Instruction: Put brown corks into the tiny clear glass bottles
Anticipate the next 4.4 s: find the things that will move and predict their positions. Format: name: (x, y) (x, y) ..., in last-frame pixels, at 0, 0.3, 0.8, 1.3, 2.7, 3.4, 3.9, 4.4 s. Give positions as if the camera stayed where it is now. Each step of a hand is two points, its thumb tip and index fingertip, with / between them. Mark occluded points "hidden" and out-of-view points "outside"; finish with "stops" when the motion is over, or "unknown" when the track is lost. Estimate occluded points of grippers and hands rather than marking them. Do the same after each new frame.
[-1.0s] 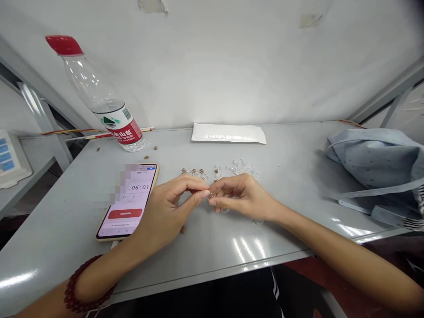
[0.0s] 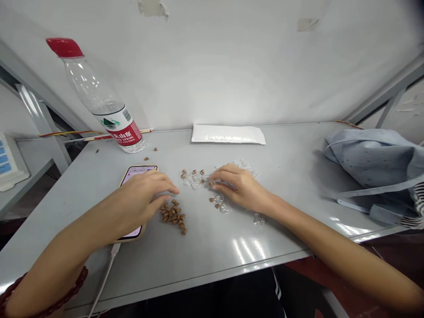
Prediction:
tiny clear glass bottle: hidden hidden (233, 182) (225, 185) (214, 202) (195, 201) (195, 201) hidden
small brown cork: hidden hidden (189, 198) (201, 202) (212, 204) (196, 195) (196, 195) hidden
tiny clear glass bottle: hidden hidden hidden hidden hidden hidden (220, 174) (219, 184)
small brown cork: hidden hidden hidden hidden hidden hidden (187, 198) (197, 199)
left hand: (172, 194)/(177, 196) (172, 199)/(176, 209) (189, 195)/(186, 204) (207, 203)/(199, 207) (212, 203)/(218, 197) (180, 184)/(184, 184) (186, 197)/(187, 204) (196, 199)/(196, 205)
right hand: (214, 186)/(208, 182) (227, 174)/(223, 176) (237, 184)/(232, 186) (228, 187)/(225, 184) (214, 209)/(219, 195) (233, 171)/(228, 170) (226, 176)/(221, 176) (221, 187)/(217, 185)

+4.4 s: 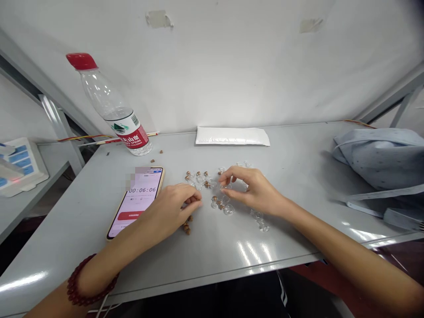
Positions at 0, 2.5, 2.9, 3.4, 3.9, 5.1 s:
tiny clear glass bottle: hidden hidden hidden hidden (238, 165) (216, 197)
small brown cork: hidden hidden hidden (182, 192) (181, 183) (214, 201)
left hand: (199, 200)/(199, 206) (179, 206)/(178, 217) (184, 204)/(183, 212) (175, 191)/(176, 192) (179, 185)/(181, 181) (210, 201)/(212, 209)
right hand: (224, 189)/(220, 186) (242, 164)/(233, 164) (244, 162)/(238, 163) (241, 164)/(236, 164) (242, 166)/(235, 164) (216, 194)/(216, 195)

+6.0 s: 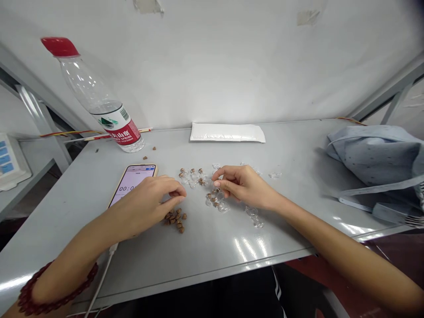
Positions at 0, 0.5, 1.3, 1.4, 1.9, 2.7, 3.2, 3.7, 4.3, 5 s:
tiny clear glass bottle: (200, 204) (193, 209) (193, 209) (193, 209) hidden hidden hidden hidden hidden hidden
tiny clear glass bottle: hidden hidden (233, 169) (232, 168) (227, 171) (209, 196) (210, 206) (211, 216) hidden hidden
small brown cork: hidden hidden hidden (187, 206) (192, 202) (202, 201) (206, 209) (209, 217) hidden hidden
right hand: (214, 182)/(213, 187) (239, 161)/(238, 163) (236, 170)/(232, 173) (236, 170)/(233, 173) (229, 173)/(229, 175) (213, 201)/(210, 197) (213, 208)/(209, 210) (215, 211)/(209, 219) (227, 173)/(228, 174) (247, 162)/(244, 163)

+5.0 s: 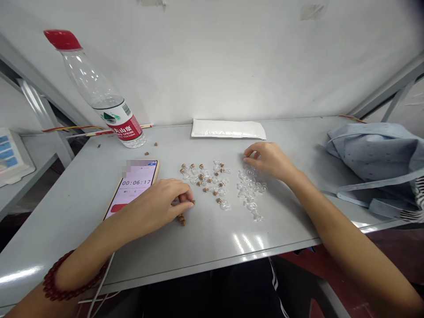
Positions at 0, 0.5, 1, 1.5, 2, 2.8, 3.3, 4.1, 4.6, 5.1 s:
tiny clear glass bottle: hidden hidden (247, 160) (246, 160) (218, 182) (210, 192) (208, 197) (208, 191) (208, 188) (205, 194)
small brown cork: hidden hidden hidden (193, 196) (203, 193) (207, 188) (206, 196) (205, 189) (206, 186) (203, 191)
left hand: (192, 202)/(189, 207) (194, 201)/(189, 209) (193, 201)/(189, 210) (193, 200)/(188, 208) (201, 195)/(201, 199) (203, 190)/(211, 191) (208, 197)/(206, 196) (203, 191)/(203, 196) (214, 198)/(207, 193) (204, 193)/(208, 194)
right hand: (247, 159)/(244, 160) (248, 162)/(251, 158) (250, 161)/(248, 161) (250, 163)/(248, 164) (225, 187)/(218, 186) (213, 197)/(207, 195) (209, 199)/(206, 203) (208, 188)/(204, 190) (208, 186)/(200, 189) (204, 198)/(196, 181)

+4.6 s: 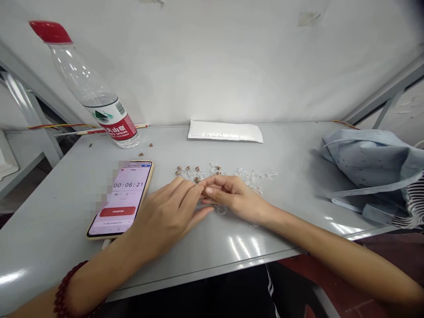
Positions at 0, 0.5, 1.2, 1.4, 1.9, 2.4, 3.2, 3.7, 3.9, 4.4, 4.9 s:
tiny clear glass bottle: (204, 192) (201, 199) (188, 196) (190, 199) (193, 197) (193, 197) (193, 197) hidden hidden hidden hidden
small brown cork: (202, 190) (199, 195) (185, 189) (187, 192) (189, 192) (189, 192) (189, 192) hidden hidden hidden hidden
tiny clear glass bottle: hidden hidden hidden hidden hidden hidden (268, 168) (207, 190) (200, 200) (207, 199) (196, 203)
small brown cork: hidden hidden hidden hidden hidden hidden (185, 201) (200, 188) (198, 194) (205, 197) (195, 195)
left hand: (209, 202)/(202, 197) (199, 197)/(203, 198) (185, 197)/(186, 195) (186, 200)/(183, 197) (163, 205)/(169, 212) (168, 212)/(170, 222) (185, 201)/(187, 206) (196, 191)/(203, 191) (198, 194)/(203, 197) (208, 203)/(211, 193) (198, 202)/(200, 199)
right hand: (203, 190)/(195, 193) (199, 203)/(192, 185) (217, 175)/(216, 180) (238, 154)/(238, 159) (250, 163)/(249, 164) (259, 175)/(251, 167) (273, 174)/(270, 172) (212, 197)/(208, 193) (200, 214)/(196, 207) (207, 202)/(205, 198) (221, 193)/(214, 191)

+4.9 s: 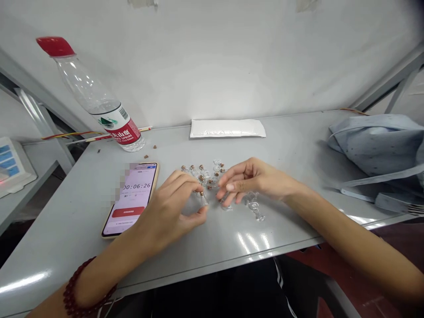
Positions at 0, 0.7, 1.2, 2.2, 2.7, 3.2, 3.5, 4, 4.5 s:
tiny clear glass bottle: (202, 201) (191, 190) (191, 190) hidden hidden hidden hidden hidden hidden
small brown cork: (201, 193) (187, 187) (187, 187) hidden hidden hidden hidden hidden hidden
tiny clear glass bottle: hidden hidden (244, 164) (219, 176) (213, 192) (213, 203) (213, 213) (196, 193) hidden
small brown cork: hidden hidden hidden (199, 198) (215, 204) (214, 208) (214, 217) (191, 195) hidden
left hand: (204, 200)/(206, 197) (178, 217)/(185, 220) (186, 215)/(186, 225) (194, 199)/(196, 204) (212, 202)/(212, 208) (218, 206)/(213, 200) (215, 213)/(216, 216) (185, 193)/(191, 192) (187, 215)/(185, 226)
right hand: (226, 190)/(219, 188) (244, 165)/(243, 164) (247, 169)/(242, 168) (221, 173)/(223, 172) (209, 186)/(214, 189) (208, 203)/(208, 198) (210, 210)/(204, 195) (254, 160)/(253, 159) (261, 175)/(256, 170)

